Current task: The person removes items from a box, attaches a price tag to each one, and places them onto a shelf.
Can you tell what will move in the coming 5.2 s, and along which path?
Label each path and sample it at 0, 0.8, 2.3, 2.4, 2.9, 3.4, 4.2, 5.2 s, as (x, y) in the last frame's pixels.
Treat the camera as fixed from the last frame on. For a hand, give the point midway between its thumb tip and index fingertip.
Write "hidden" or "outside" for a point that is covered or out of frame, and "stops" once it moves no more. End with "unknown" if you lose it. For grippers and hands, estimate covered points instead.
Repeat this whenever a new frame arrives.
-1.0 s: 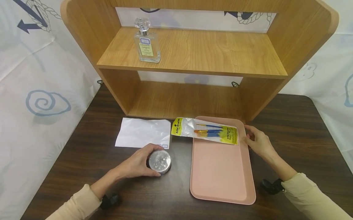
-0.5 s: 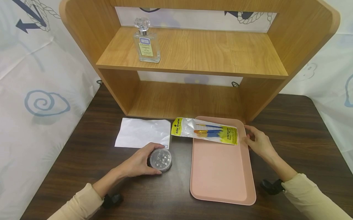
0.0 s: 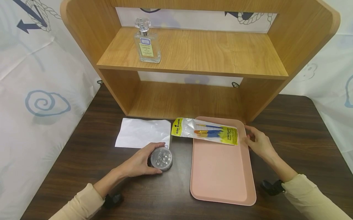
white label backing sheet: (144, 133) (144, 133) (144, 133) (144, 133) (143, 134) (144, 130) (146, 114) (155, 119)
small blue-bordered price sticker: (167, 146) (167, 146) (167, 146) (167, 146) (167, 146) (166, 144) (172, 121) (175, 127)
left hand: (159, 158) (117, 124) (119, 126) (118, 126) (116, 125) (116, 121) (115, 114) (125, 115)
right hand: (239, 133) (239, 133) (172, 124) (170, 126) (165, 128) (166, 124) (167, 125) (161, 128)

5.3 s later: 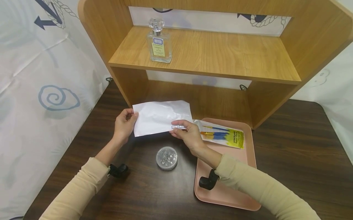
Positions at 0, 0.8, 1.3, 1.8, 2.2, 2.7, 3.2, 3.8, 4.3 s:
white label backing sheet: (162, 118) (163, 121) (165, 119) (164, 119) (156, 121) (142, 129) (147, 131) stops
small blue-bordered price sticker: (183, 127) (184, 128) (184, 126) (185, 129) (184, 129) (184, 129) (185, 128) (185, 131) (185, 139)
left hand: (133, 113) (134, 115) (134, 115) (133, 115) (127, 116) (118, 119) (122, 121) (138, 120) (176, 138)
right hand: (168, 127) (169, 127) (170, 127) (171, 129) (172, 131) (181, 128) (183, 127) (182, 129) (183, 137)

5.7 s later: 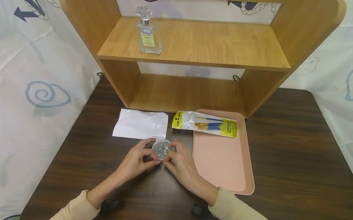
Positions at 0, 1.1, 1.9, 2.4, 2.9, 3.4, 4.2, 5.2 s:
left hand: (153, 163) (153, 163) (153, 164) (153, 164) (153, 163) (152, 162) (115, 101) (115, 83)
right hand: (160, 163) (161, 161) (161, 161) (162, 160) (162, 158) (161, 157) (159, 149) (160, 148)

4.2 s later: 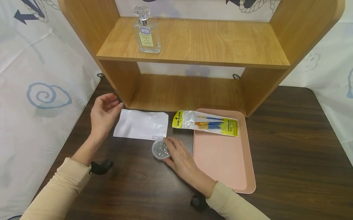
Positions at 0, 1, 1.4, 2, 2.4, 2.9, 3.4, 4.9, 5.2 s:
clear round jar of metal pins: (161, 150) (162, 150) (162, 150) (163, 150) (164, 150) (169, 147) (182, 131) (213, 45) (213, 45)
left hand: (115, 101) (115, 83) (115, 84) stops
right hand: (159, 149) (160, 148) (160, 148) (161, 149) (161, 150) (166, 148) (181, 132) (210, 42) (210, 42)

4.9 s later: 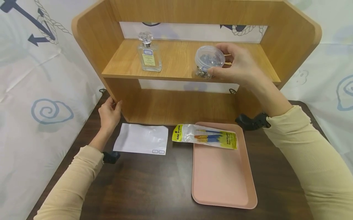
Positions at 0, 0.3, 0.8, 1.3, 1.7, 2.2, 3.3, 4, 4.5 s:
left hand: (117, 100) (116, 100) (116, 100) (116, 100) (116, 100) (117, 100) (111, 102) (150, 127) (175, 134)
right hand: (207, 61) (206, 61) (206, 60) (205, 58) (207, 57) (228, 63) (243, 130) (238, 136) (238, 136)

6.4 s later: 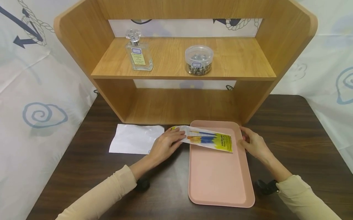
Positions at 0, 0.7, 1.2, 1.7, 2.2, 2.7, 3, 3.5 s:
yellow pack of paintbrushes: (200, 138) (182, 152) (169, 159) (162, 158) (153, 166) (151, 169) stops
left hand: (179, 139) (155, 151) (139, 162) (131, 164) (123, 167) (123, 171) (124, 173) (124, 175)

